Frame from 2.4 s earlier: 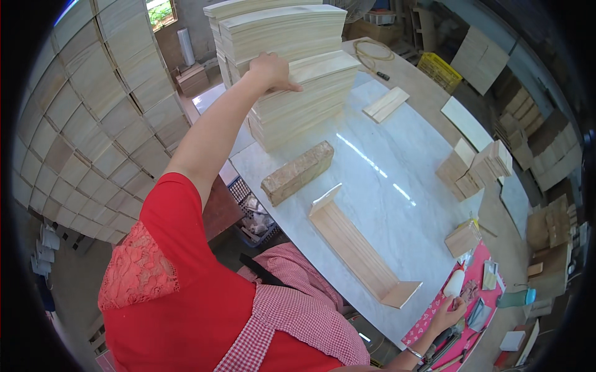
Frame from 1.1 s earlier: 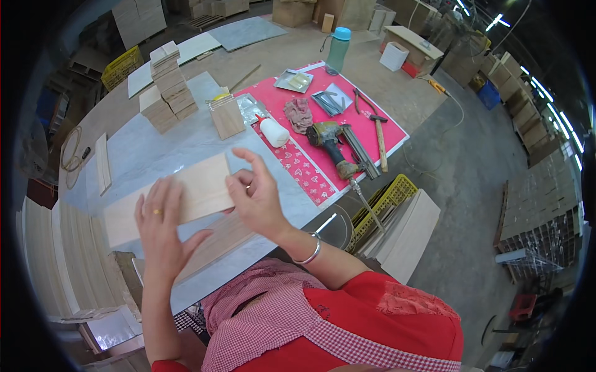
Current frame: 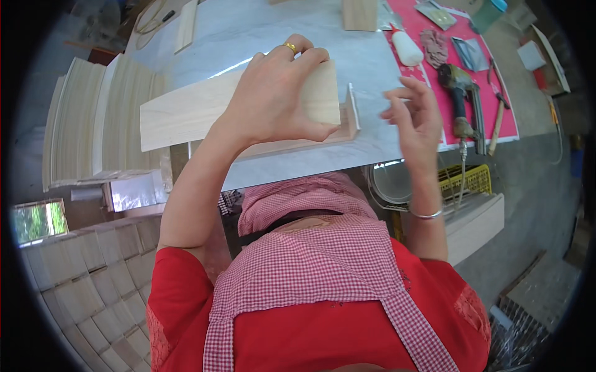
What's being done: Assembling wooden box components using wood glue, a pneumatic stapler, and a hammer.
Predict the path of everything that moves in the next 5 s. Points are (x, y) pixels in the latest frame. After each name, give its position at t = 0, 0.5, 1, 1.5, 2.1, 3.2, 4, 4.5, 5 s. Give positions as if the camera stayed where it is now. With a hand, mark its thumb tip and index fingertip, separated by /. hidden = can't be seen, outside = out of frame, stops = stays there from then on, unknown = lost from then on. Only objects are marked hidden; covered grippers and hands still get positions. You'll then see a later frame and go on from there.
long wooden side board: (237, 104) (244, 127) (248, 128) stops
wooden box frame: (279, 147) (338, 114) (330, 121) (330, 121) (329, 121) (269, 154) (276, 152) stops
left hand: (322, 121)/(321, 61) (322, 138)/(318, 82) (325, 142)/(320, 87) (325, 141)/(319, 86) (325, 141)/(318, 86) (323, 140)/(317, 88) (324, 139)/(318, 86) (327, 137)/(319, 84) (329, 137)/(319, 87)
right hand: (391, 104)/(402, 79) (338, 143)/(338, 93) (329, 145)/(329, 94) (330, 144)/(328, 92) (329, 145)/(328, 95) (330, 149)/(337, 125) (337, 189)/(344, 139) (339, 164)/(342, 129) (328, 168)/(338, 131)

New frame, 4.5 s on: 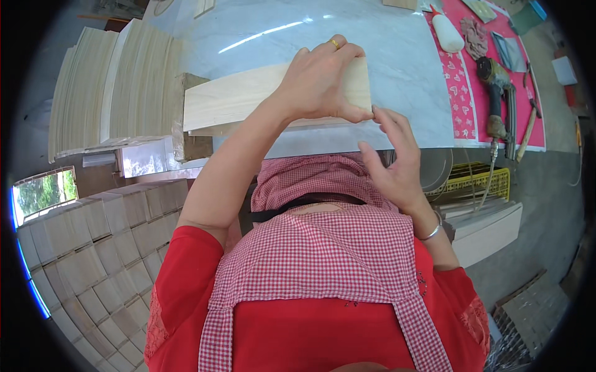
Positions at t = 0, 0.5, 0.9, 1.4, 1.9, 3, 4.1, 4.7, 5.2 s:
long wooden side board: (272, 92) (277, 91) (278, 91) (267, 90) (270, 86) (269, 86) (270, 90) (285, 85) (348, 67)
wooden box frame: (303, 123) (305, 122) (304, 124) (303, 122) (254, 123) (254, 122) (257, 124) (304, 117) (352, 106)
pneumatic stapler: (496, 96) (496, 96) (496, 96) (497, 84) (501, 83) (448, 85) (423, 28) (499, 95) (507, 72)
left hand: (360, 113)/(356, 56) (362, 114)/(355, 59) (362, 113)/(356, 57) (367, 115)/(360, 54) (364, 112)/(360, 56) (367, 110)/(358, 60) (370, 116)/(350, 65) (294, 126)/(281, 98) (342, 159)/(339, 126)
right hand: (370, 144)/(378, 107) (358, 147)/(374, 108) (403, 134)/(418, 102) (488, 109)/(508, 100) (495, 112)/(500, 108) (443, 128)/(448, 88) (424, 54)/(425, 25) (494, 115)/(499, 90) (505, 114)/(511, 74)

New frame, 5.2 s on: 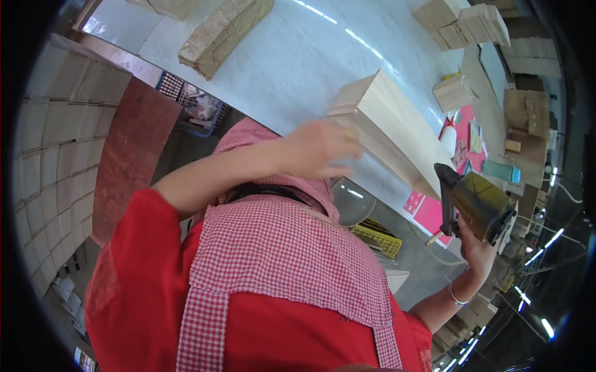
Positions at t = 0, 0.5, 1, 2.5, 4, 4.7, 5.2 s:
long wooden side board: (405, 126) (401, 127) (401, 128) (401, 137) (402, 130) (406, 136) (405, 138)
pneumatic stapler: (475, 203) (470, 146) (465, 120) (454, 110) (456, 95) (447, 128) (440, 125)
left hand: (340, 178)/(359, 154) (354, 126)/(381, 70) (358, 126)/(382, 77) (377, 90)/(380, 87) (356, 130)/(382, 79) (360, 114)/(373, 75) (355, 112)/(370, 74)
right hand: (459, 222)/(476, 205) (462, 168)/(476, 148) (454, 148)/(467, 125) (443, 145)/(453, 125) (444, 124)/(455, 104) (438, 164)/(450, 138) (429, 159)/(441, 137)

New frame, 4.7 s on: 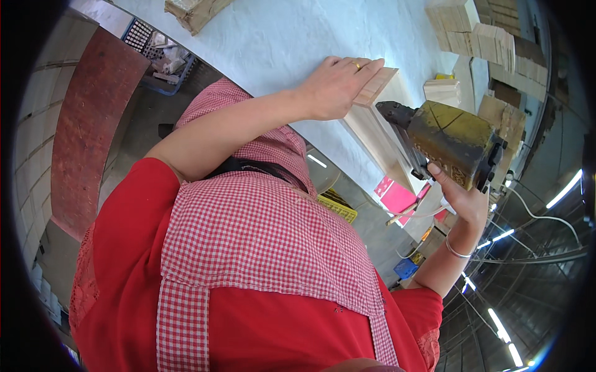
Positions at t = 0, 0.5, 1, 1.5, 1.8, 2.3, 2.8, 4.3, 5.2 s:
long wooden side board: (399, 130) (397, 132) (395, 124) (376, 75) (371, 68) stops
wooden box frame: (371, 139) (369, 140) (368, 135) (343, 96) (335, 94) (333, 100) stops
pneumatic stapler: (447, 141) (443, 139) (454, 149) (428, 178) (409, 175) (416, 187) stops
white glue bottle with red nozzle: hidden hidden hidden (425, 133) (425, 133) (425, 133) (425, 133) (372, 122) (382, 91)
left hand: (355, 97)/(381, 63) (349, 94)/(378, 61) (352, 90)/(376, 59) (321, 27)/(300, 22) (326, 25)/(293, 18) (275, 13)/(275, 30) outside/(302, 9) (254, 16)/(247, 35) (247, 13)/(235, 39)
right hand: (430, 170)/(444, 148) (423, 165)/(438, 146) (442, 166)/(456, 152) (412, 193)/(429, 186) (395, 186)/(409, 183) (397, 171)/(387, 154) (411, 143)/(397, 141) (376, 136)/(403, 118) (373, 100)/(412, 89)

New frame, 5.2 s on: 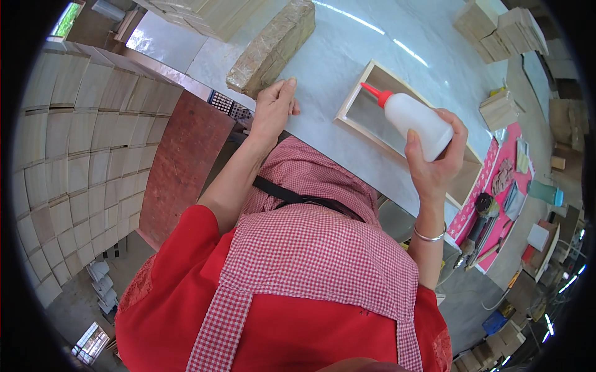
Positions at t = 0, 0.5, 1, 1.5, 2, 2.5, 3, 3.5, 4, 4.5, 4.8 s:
white glue bottle with red nozzle: (416, 124) (431, 104) (462, 140) (488, 182) (497, 205) (487, 228) (473, 241) (402, 157) (428, 184) (456, 219) (467, 238)
left hand: (294, 80)/(291, 102) (295, 83)/(296, 98) (287, 77)/(288, 100) (284, 76)/(285, 96) (287, 76)/(289, 91) (279, 71)/(280, 90) (284, 78)/(286, 89) (268, 91)/(271, 109) (278, 90)/(281, 106) (279, 88)/(281, 102) (277, 87)/(279, 100)
right hand: (409, 134)/(440, 113) (424, 110)/(453, 95) (459, 144)/(484, 135) (485, 184)/(505, 183) (495, 206)/(511, 207) (485, 230)/(503, 229) (475, 243)/(493, 240) (397, 164)/(429, 144) (424, 190)/(454, 175) (457, 223)/(478, 215) (469, 239)/(485, 236)

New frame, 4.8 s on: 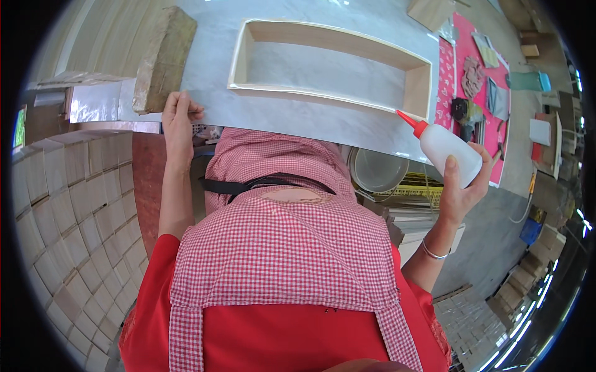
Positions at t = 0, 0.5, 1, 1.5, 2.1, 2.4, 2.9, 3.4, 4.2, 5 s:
white glue bottle with red nozzle: (449, 153) (467, 163) (458, 54) (450, 57) (450, 57) (450, 57) (450, 57) (450, 57) (450, 57) hidden
thin plywood panel: hidden hidden hidden (452, 239) (440, 245) (436, 244) (442, 250) (507, 195) (508, 147) (475, 84)
left hand: (184, 92)/(191, 102) (184, 93)/(189, 104) (177, 99)/(181, 108) (171, 91)/(176, 108) (177, 87)/(178, 94) (183, 86)/(185, 95) (191, 93)/(195, 94) (185, 97)/(186, 108) (194, 137)/(193, 128) (189, 118)/(191, 122)
right hand: (451, 155)/(471, 144) (469, 168)/(486, 162) (451, 56)/(466, 68) (467, 81)/(471, 89) (446, 226)/(449, 243) (432, 230)/(435, 252) (440, 234)/(446, 257) (487, 180)/(510, 206) (470, 145)/(514, 156) (444, 141)/(500, 102)

